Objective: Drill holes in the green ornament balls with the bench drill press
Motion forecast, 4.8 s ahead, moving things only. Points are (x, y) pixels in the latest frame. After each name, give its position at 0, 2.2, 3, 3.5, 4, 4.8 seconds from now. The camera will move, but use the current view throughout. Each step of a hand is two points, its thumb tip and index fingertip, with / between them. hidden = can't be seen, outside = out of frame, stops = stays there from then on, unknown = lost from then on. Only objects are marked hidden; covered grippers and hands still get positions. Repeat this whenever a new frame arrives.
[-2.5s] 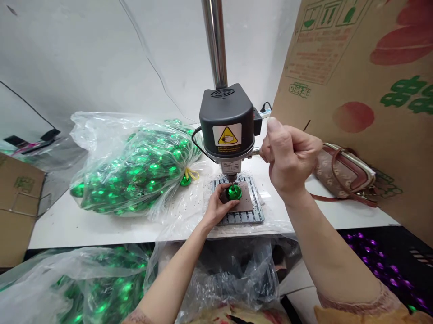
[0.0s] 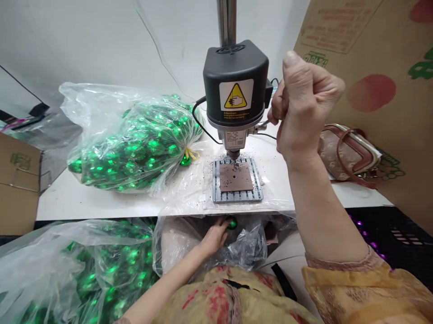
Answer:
drill press feed lever: (269, 121) (280, 110) (276, 113) stops
green ornament ball: (185, 159) (214, 168) (220, 176) (221, 178) (219, 175) (218, 171)
left hand: (227, 233)/(234, 218) (209, 163)/(209, 158) (213, 171)/(217, 169) (215, 176)/(217, 166) (212, 172)/(214, 166) (215, 170)/(214, 165)
right hand: (288, 48)/(285, 104) (316, 31)/(286, 102) (299, 38)/(284, 106) (300, 40)/(283, 106) (297, 42)/(282, 107) (294, 49)/(282, 107)

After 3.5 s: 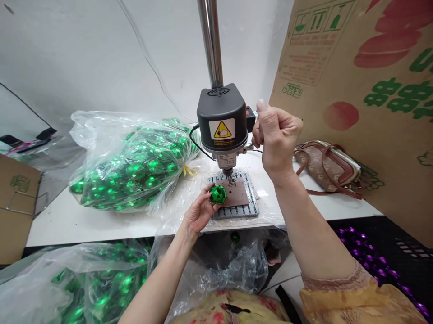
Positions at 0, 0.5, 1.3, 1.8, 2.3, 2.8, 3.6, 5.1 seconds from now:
green ornament ball: (218, 194) (215, 192) (215, 189) (222, 184) (228, 185) stops
left hand: (212, 193)/(214, 183) (209, 189)/(211, 183) (212, 187)/(211, 183) (224, 186)/(217, 177) (229, 189)/(223, 179) (237, 194)/(229, 181) stops
right hand: (261, 99)/(260, 137) (261, 99)/(260, 137) (261, 101)/(260, 138) (259, 100)/(261, 137) (261, 101)/(264, 138) (260, 101)/(263, 137) (263, 135)/(267, 164) (261, 134)/(264, 162)

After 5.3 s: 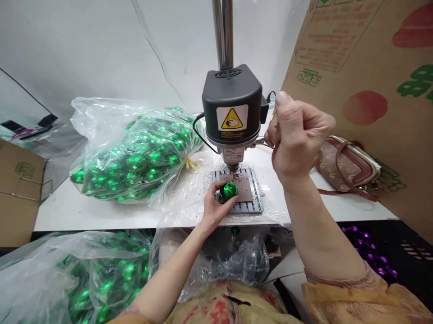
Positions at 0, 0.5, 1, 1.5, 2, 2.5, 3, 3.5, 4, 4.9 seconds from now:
green ornament ball: (229, 190) (233, 237) (244, 235) stops
green ornament ball: hidden hidden hidden hidden hidden (181, 170) (196, 176) (205, 181) (205, 170) (225, 179)
left hand: (236, 197)/(227, 184) (231, 251)/(240, 240) (188, 182)/(194, 179) (187, 179)/(189, 175) (179, 178)/(181, 168) (188, 172)/(180, 164) (201, 178)/(198, 169) (207, 179)/(207, 171) (205, 170)/(202, 163) (227, 180)/(220, 171)
right hand: (283, 93)/(277, 137) (285, 94)/(278, 137) (284, 97)/(275, 141) stops

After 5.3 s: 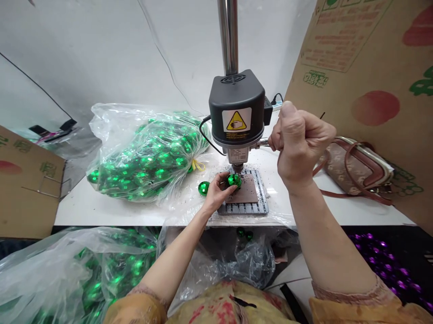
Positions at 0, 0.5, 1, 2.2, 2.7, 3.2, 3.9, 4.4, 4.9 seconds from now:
green ornament ball: (234, 181) (238, 183) (240, 184) (240, 184) (240, 184) (228, 193) (220, 207) (222, 209) (228, 228)
left hand: (237, 186)/(230, 174) (243, 189)/(236, 176) (246, 192)/(238, 177) (246, 191)/(238, 177) (246, 191)/(238, 177) (229, 195)/(224, 185) (210, 201)/(220, 199) (210, 202)/(215, 197) (224, 221)/(228, 215)
right hand: (287, 105)/(278, 145) (286, 105)/(279, 144) (286, 106)/(280, 146) (277, 153)/(285, 175) (274, 155)/(284, 177) (286, 94)/(280, 136) stops

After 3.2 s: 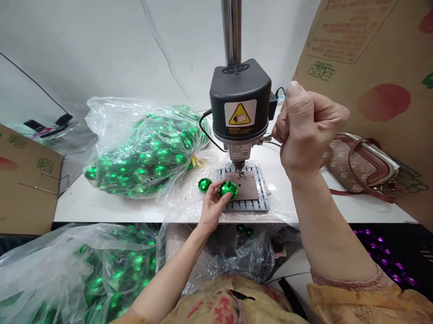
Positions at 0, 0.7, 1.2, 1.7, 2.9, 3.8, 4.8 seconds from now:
green ornament ball: (229, 190) (220, 204) (222, 206) (229, 226) hidden hidden hidden
green ornament ball: (204, 184) (204, 184) (204, 184) (204, 184) (204, 184) (217, 180) (236, 177)
left hand: (230, 192)/(225, 182) (210, 198)/(220, 197) (211, 200)/(216, 194) (225, 218)/(228, 212) (302, 313)/(277, 305) (209, 175)/(214, 171) (239, 182)/(232, 170)
right hand: (297, 85)/(287, 131) (295, 86)/(287, 133) (294, 87)/(287, 133) (295, 87)/(285, 134) (298, 88)/(295, 135) (298, 87)/(288, 132) (304, 87)/(291, 131)

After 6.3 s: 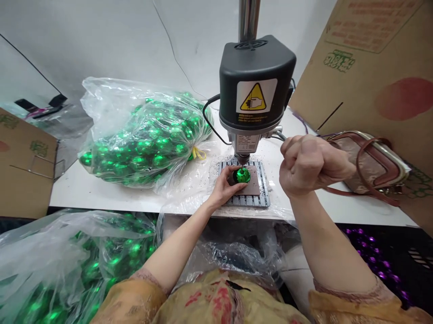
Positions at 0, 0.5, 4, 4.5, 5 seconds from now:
drill press feed lever: (281, 138) (282, 139) (289, 111) stops
green ornament ball: hidden hidden (232, 171) (239, 174) (240, 176)
left hand: (248, 185)/(240, 169) (247, 184)/(240, 169) (237, 175)/(232, 162) (246, 182)/(239, 167) (246, 184)/(240, 168)
right hand: (301, 142)/(308, 172) (288, 158)/(297, 177) outside/(305, 73) outside/(307, 69) (319, 12)/(306, 86)

